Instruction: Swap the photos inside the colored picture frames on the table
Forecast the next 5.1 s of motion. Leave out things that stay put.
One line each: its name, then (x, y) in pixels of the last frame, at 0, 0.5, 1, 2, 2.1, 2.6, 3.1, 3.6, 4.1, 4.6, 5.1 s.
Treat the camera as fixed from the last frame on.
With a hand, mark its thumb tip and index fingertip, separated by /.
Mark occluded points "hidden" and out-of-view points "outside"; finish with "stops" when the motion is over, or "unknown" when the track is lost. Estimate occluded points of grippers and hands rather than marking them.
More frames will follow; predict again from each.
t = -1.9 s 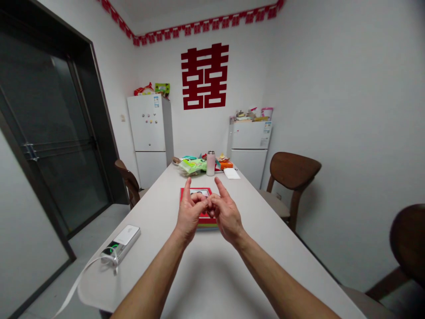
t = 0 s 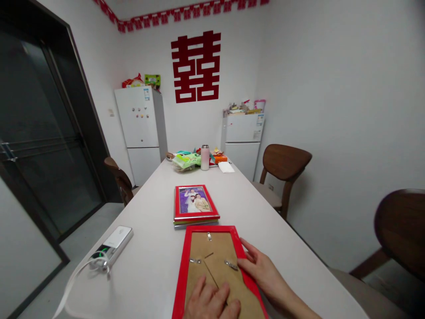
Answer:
red picture frame: (216, 273) (208, 254) (204, 253) (204, 253) (204, 253) (204, 253) (204, 253) (204, 253) (204, 253) (215, 257) (218, 255)
brown backing board with stand: (214, 273) (209, 254) (205, 254) (205, 254) (205, 254) (205, 254) (206, 254) (189, 249) (153, 259) stops
photo of couple in red dress and dark suit: hidden hidden hidden hidden hidden hidden hidden hidden (211, 253) (217, 252) (182, 246)
right hand: (237, 256)/(234, 234) (229, 244)/(224, 232) (225, 243)/(221, 240) (200, 227)/(200, 227) (199, 227)/(198, 225) (213, 279)/(205, 273) (214, 263)/(209, 249) (211, 249)/(207, 236) (232, 245)/(227, 231) (230, 238)/(233, 218) (237, 238)/(235, 223)

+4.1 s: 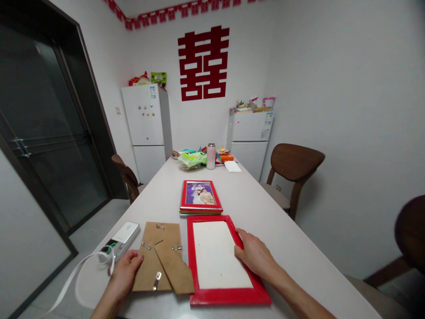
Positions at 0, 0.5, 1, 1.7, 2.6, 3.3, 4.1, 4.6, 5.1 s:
photo of couple in red dress and dark suit: (218, 253) (224, 252) (189, 244) (191, 253) (199, 233) (229, 252) (225, 249) (220, 251) (224, 252)
left hand: (147, 253)/(145, 258) (225, 287)/(216, 249) (178, 255)/(174, 236) (171, 273)/(170, 257) (192, 259)/(192, 242) (211, 286)/(210, 256) (212, 291)/(217, 265) (164, 290)/(165, 260) (153, 290)/(154, 259)
right hand: (240, 245)/(235, 231) (240, 238)/(242, 218) (246, 238)/(243, 223) (244, 240)/(241, 229) (215, 235)/(210, 231) (241, 236)/(229, 227) (234, 233)/(230, 229) (214, 244)/(212, 231) (173, 275)/(169, 247)

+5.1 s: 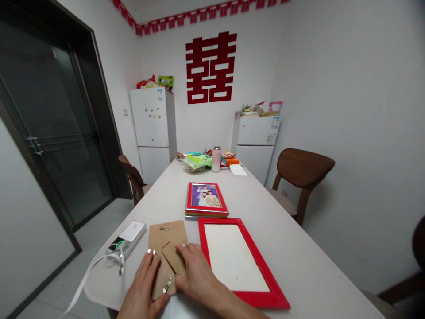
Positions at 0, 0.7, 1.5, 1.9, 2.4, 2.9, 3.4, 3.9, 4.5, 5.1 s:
brown backing board with stand: (167, 254) (231, 255) (232, 256) (233, 255) (230, 256) (230, 256) (230, 256) (230, 256) (230, 256) (233, 259)
left hand: (159, 289)/(160, 258) (225, 293)/(223, 260) (235, 308)/(224, 269) (236, 308)/(224, 270) (235, 307)/(226, 277) (234, 307)/(226, 288) (233, 308)/(224, 290) (232, 307)/(226, 289) (228, 308)/(227, 286) (232, 308)/(227, 295)
right hand: (180, 275)/(176, 247) (254, 273)/(240, 253) (248, 246)/(243, 247) (249, 247)/(244, 253) (246, 294)/(231, 281) (244, 290)/(229, 273) (213, 243)/(211, 247) (212, 245)/(211, 249) (220, 224)/(220, 227) (252, 244)/(247, 246)

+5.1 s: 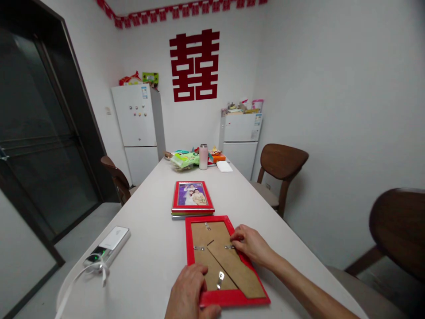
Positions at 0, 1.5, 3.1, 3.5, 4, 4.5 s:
red picture frame: (218, 257) (218, 256) (259, 223) stops
red picture frame: (192, 196) (192, 196) (192, 196) (192, 197) (210, 232) (212, 269)
purple wedding photo with cream paper insert: (192, 194) (192, 194) (192, 194) (193, 196) (213, 233) hidden
left hand: (216, 306)/(211, 294) (244, 306)/(242, 281) (224, 231)/(217, 223) (195, 222)/(194, 222) (211, 261)/(205, 239) outside/(231, 298)
right hand: (236, 239)/(231, 242) (250, 247)/(243, 239) (230, 209)/(229, 201) (199, 214)/(196, 210) (226, 222)/(220, 206) (234, 264)/(225, 243)

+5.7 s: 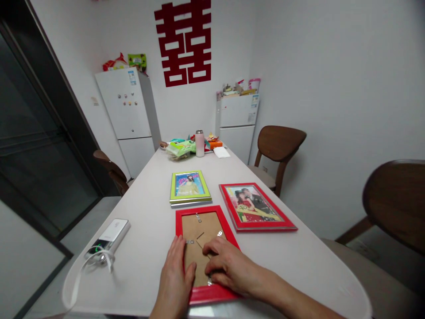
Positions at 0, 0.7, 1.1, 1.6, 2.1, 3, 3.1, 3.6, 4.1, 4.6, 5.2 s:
red picture frame: (207, 250) (207, 250) (207, 250) (207, 250) (207, 250) (217, 251) (217, 251) (212, 246) (204, 251) stops
brown backing board with stand: (207, 248) (207, 248) (207, 248) (206, 248) (190, 242) (145, 255) stops
purple wedding photo with cream paper insert: hidden hidden hidden hidden (214, 218) (216, 246) (215, 244) (175, 239) (174, 248) (176, 249) (186, 237)
left hand: (189, 264)/(185, 239) (188, 262)/(184, 237) (189, 262)/(185, 238) (189, 262)/(183, 238) (178, 241)/(170, 227) (170, 253)/(165, 233) (208, 267)/(196, 233) (167, 252)/(159, 229) (156, 270)/(152, 253) (176, 282)/(176, 252) (176, 242)/(176, 231)
right hand: (212, 276)/(205, 277) (187, 236)/(189, 239) (197, 220)/(196, 218) (217, 264)/(210, 243) (206, 253)/(198, 237) (236, 232)/(232, 210) (234, 229)/(233, 207) (229, 228)/(228, 210) (229, 234)/(227, 222) (194, 241)/(190, 228) (207, 224)/(201, 217)

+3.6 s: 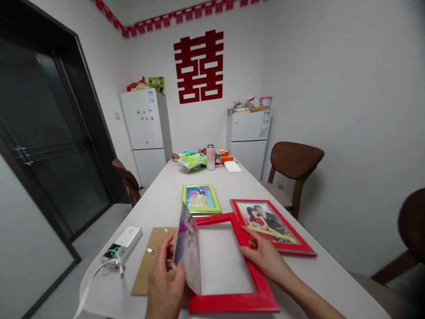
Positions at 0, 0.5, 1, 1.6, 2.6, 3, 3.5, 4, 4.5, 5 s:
brown backing board with stand: (158, 261) (158, 261) (158, 261) (158, 261) (158, 261) (158, 261) (158, 261) (159, 260) (191, 249) (213, 255)
purple wedding photo with cream paper insert: (189, 248) (186, 259) (187, 260) (199, 248) (220, 255) (218, 256) (217, 258) (219, 259) (219, 259) hidden
left hand: (181, 260)/(173, 238) (168, 279)/(164, 261) (186, 295)/(187, 263) (190, 251)/(188, 241) (206, 293)/(204, 261) (209, 293)/(207, 264) (203, 295)/(200, 262) (147, 298)/(146, 270) (189, 285)/(181, 251) (208, 286)/(207, 266)
right hand: (241, 244)/(240, 226) (242, 251)/(239, 239) (205, 254)/(201, 241) (220, 237)/(213, 231) (231, 235)/(222, 227) (228, 238)/(229, 238) (228, 242)/(226, 229) (161, 293)/(163, 261) (214, 267)/(202, 246) (231, 277)/(220, 259)

